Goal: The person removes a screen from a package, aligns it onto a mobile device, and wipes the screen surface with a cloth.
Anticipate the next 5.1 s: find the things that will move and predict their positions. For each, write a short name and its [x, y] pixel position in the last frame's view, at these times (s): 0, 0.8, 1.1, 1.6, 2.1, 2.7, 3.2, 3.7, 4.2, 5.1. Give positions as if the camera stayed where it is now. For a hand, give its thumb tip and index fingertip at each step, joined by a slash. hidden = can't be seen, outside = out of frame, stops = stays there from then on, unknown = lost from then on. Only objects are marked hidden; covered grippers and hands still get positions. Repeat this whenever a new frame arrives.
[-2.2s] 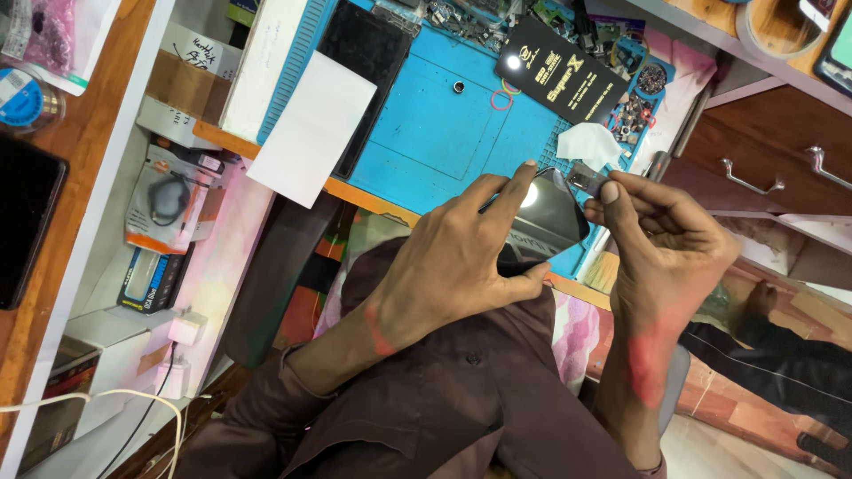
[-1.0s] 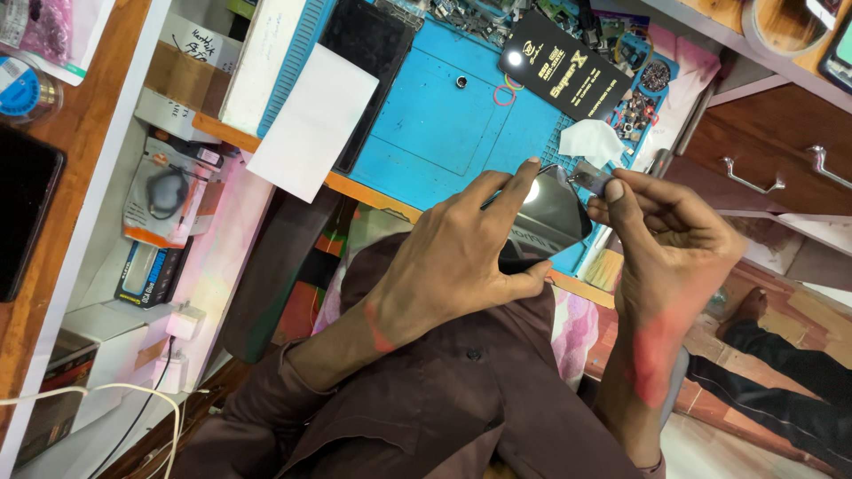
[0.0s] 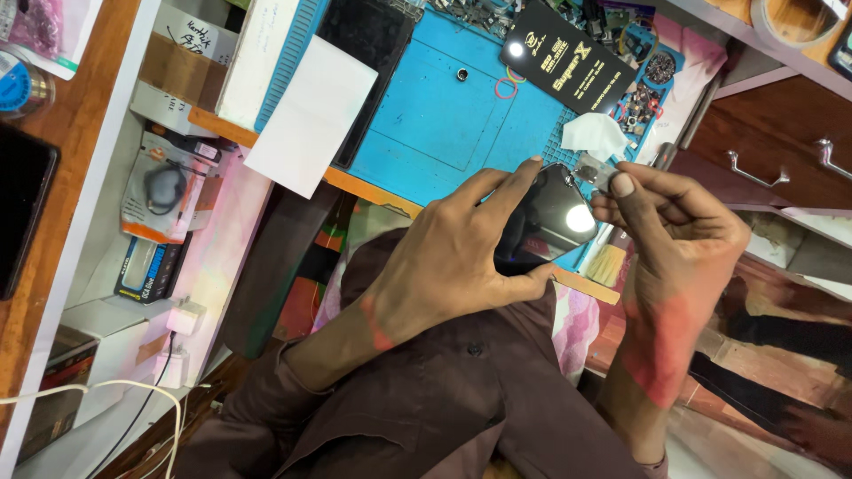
metal razor blade: [595, 172] [602, 180] [599, 180] [596, 177] [607, 177] [583, 173] [567, 173] [554, 188] [609, 195] [599, 203]
left hand: [548, 277]/[533, 157] [551, 279]/[536, 162] [551, 280]/[533, 163] [549, 282]/[532, 162] [544, 274]/[525, 156] [543, 274]/[523, 159] [536, 274]/[516, 161] [532, 277]/[511, 165] [539, 271]/[518, 155] [536, 265]/[518, 151]
right hand: [624, 179]/[629, 167] [630, 188]/[643, 172] [624, 188]/[638, 175] [620, 186]/[634, 172] [633, 187]/[638, 172] [612, 185]/[616, 170] [590, 185]/[598, 169] [580, 195]/[590, 177] [636, 205]/[635, 194] [625, 212]/[631, 201]

